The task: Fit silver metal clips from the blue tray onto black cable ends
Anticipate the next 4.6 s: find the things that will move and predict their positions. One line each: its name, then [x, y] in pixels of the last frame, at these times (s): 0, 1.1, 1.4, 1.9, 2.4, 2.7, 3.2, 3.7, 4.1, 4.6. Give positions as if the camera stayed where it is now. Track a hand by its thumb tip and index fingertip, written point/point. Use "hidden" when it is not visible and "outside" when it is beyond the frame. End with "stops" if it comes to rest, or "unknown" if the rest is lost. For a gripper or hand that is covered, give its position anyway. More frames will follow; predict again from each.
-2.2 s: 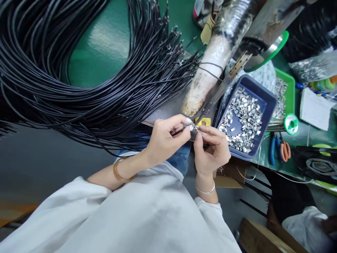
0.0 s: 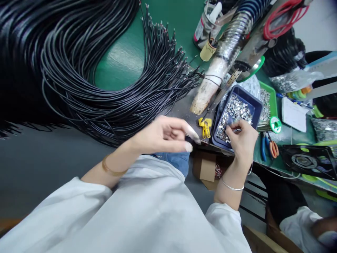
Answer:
black cable: [174, 134] [185, 135] [188, 139] [185, 131] [186, 126] [187, 124] stops
silver metal clip: [228, 127] [201, 132] [204, 136] [200, 132] [201, 128] [201, 124] stops
thin silver solder wire: [251, 169] [251, 168] [251, 166] [248, 165] [248, 163] [248, 162] [248, 161] [248, 162] [248, 161] [247, 159]
left hand: [194, 151]/[195, 141] [200, 136]/[199, 139] [203, 137]/[201, 141] [199, 134]/[197, 135] [199, 127]/[199, 129] [200, 126]/[200, 127] [198, 126]/[199, 127] [198, 125]/[199, 128] stops
right hand: [228, 128]/[229, 130] [202, 135]/[200, 134] [203, 137]/[205, 137] [204, 138]/[206, 137] [200, 134]/[202, 135] [202, 133]/[204, 135] [201, 132]/[202, 136] [200, 132]/[203, 136] [201, 133]/[202, 135] [201, 131]/[204, 131]

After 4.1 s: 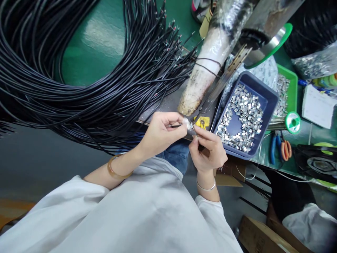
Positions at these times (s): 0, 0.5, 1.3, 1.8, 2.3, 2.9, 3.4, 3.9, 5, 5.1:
black cable: [175, 126] [176, 125] [176, 125] [175, 128] [174, 128] [175, 139] [172, 133] [174, 129] [164, 153] hidden
silver metal clip: [192, 126] [194, 124] [196, 127] [195, 127] [193, 129] [193, 137] [195, 130] [194, 126] [182, 158] hidden
thin silver solder wire: [249, 180] [248, 179] [248, 178] [248, 179] [248, 177] [246, 185] [246, 184] [248, 178] [238, 114] [238, 110]
left hand: [188, 128]/[188, 131] [190, 125]/[190, 130] [189, 128]/[190, 132] [191, 131]/[190, 131] [191, 131]/[190, 133] [191, 143]/[189, 144] [190, 133]/[189, 137] [190, 126]/[181, 133] [173, 154]/[174, 155] [168, 136]/[168, 134]
right hand: [193, 137]/[194, 141] [193, 135]/[196, 136] [194, 134]/[195, 134] [196, 135]/[197, 137] [191, 137]/[193, 138] [192, 138]/[192, 142] [194, 134]/[194, 135] [193, 130]/[194, 131] [259, 155]/[285, 156] [238, 134]/[241, 133]

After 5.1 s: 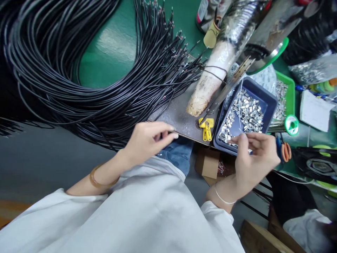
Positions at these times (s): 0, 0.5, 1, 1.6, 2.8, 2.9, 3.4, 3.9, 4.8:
black cable: hidden [141, 114] [178, 143] [184, 137] [180, 133] [179, 135] [182, 130] stops
silver metal clip: hidden hidden [237, 134] [203, 135] [197, 131] [197, 134] [199, 131] [200, 126] [201, 127]
thin silver solder wire: [241, 112] [242, 114] [244, 115] [257, 188] [252, 185] [252, 185] [253, 181] [254, 178] [254, 176]
left hand: [176, 135]/[175, 134] [150, 116]/[144, 116] [191, 151]/[191, 149] [200, 140]/[199, 144] [196, 136]/[192, 136] [197, 137]/[193, 137] [198, 132]/[195, 135] [198, 127]/[199, 128] [197, 131]/[195, 132]
right hand: [241, 134]/[244, 134] [233, 126]/[235, 129] [234, 133]/[239, 139] [204, 137]/[203, 137] [214, 148]/[212, 143] [205, 147]/[204, 144] [200, 139]/[200, 140] [201, 133]/[202, 133] [200, 134]/[204, 136]

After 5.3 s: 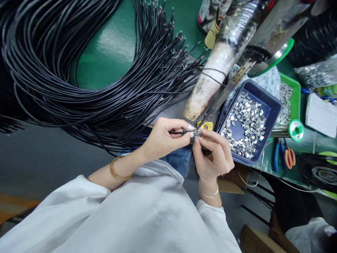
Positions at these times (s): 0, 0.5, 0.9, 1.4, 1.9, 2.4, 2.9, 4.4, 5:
black cable: [179, 132] [181, 142] [176, 142] [177, 142] [178, 134] [180, 132] [178, 146] hidden hidden
silver metal clip: [199, 132] [200, 141] [193, 140] [197, 137] [199, 133] [201, 131] [197, 149] hidden hidden
silver metal clip: hidden hidden hidden hidden hidden hidden hidden [252, 136] [199, 139]
thin silver solder wire: [252, 186] [251, 190] [248, 194] [248, 194] [251, 192] [252, 187] hidden [252, 112] [257, 203]
left hand: [194, 136]/[195, 136] [192, 144]/[194, 144] [188, 145]/[190, 148] [189, 143]/[190, 146] [194, 135]/[194, 139] [195, 132]/[194, 138] [189, 149]/[190, 153] [195, 148]/[195, 146] [196, 145]/[193, 146]
right hand: [195, 138]/[196, 139] [205, 138]/[207, 140] [203, 145]/[205, 144] [203, 143]/[203, 142] [201, 140]/[203, 140] [198, 136]/[200, 138] [243, 159]/[241, 160] [249, 138]/[253, 146] [200, 142]/[198, 142]

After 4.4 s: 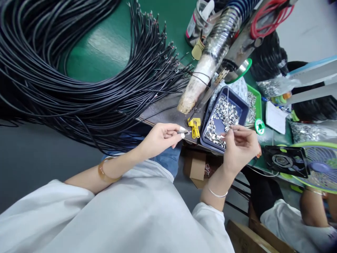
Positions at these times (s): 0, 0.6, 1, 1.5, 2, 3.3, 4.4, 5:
black cable: [174, 134] [172, 134] [172, 137] [169, 129] [169, 126] [173, 124] [172, 124] [172, 127]
silver metal clip: [230, 128] [190, 131] [189, 134] [186, 130] [186, 126] [188, 123] stops
thin silver solder wire: [229, 109] [235, 174] [234, 173] [231, 170] [231, 169] [232, 164] stops
left hand: [187, 138]/[186, 137] [188, 135]/[185, 136] [186, 135]/[184, 140] [189, 132]/[184, 133] [186, 128]/[185, 130] [187, 126]/[184, 128] [184, 126]/[185, 128] [187, 128]/[180, 132]
right hand: [228, 129]/[231, 136] [191, 133]/[189, 133] [190, 135]/[188, 136] [203, 137]/[200, 132] [189, 133]/[190, 134] [189, 128]/[190, 128] [189, 129]/[190, 130] [192, 131]/[194, 132]

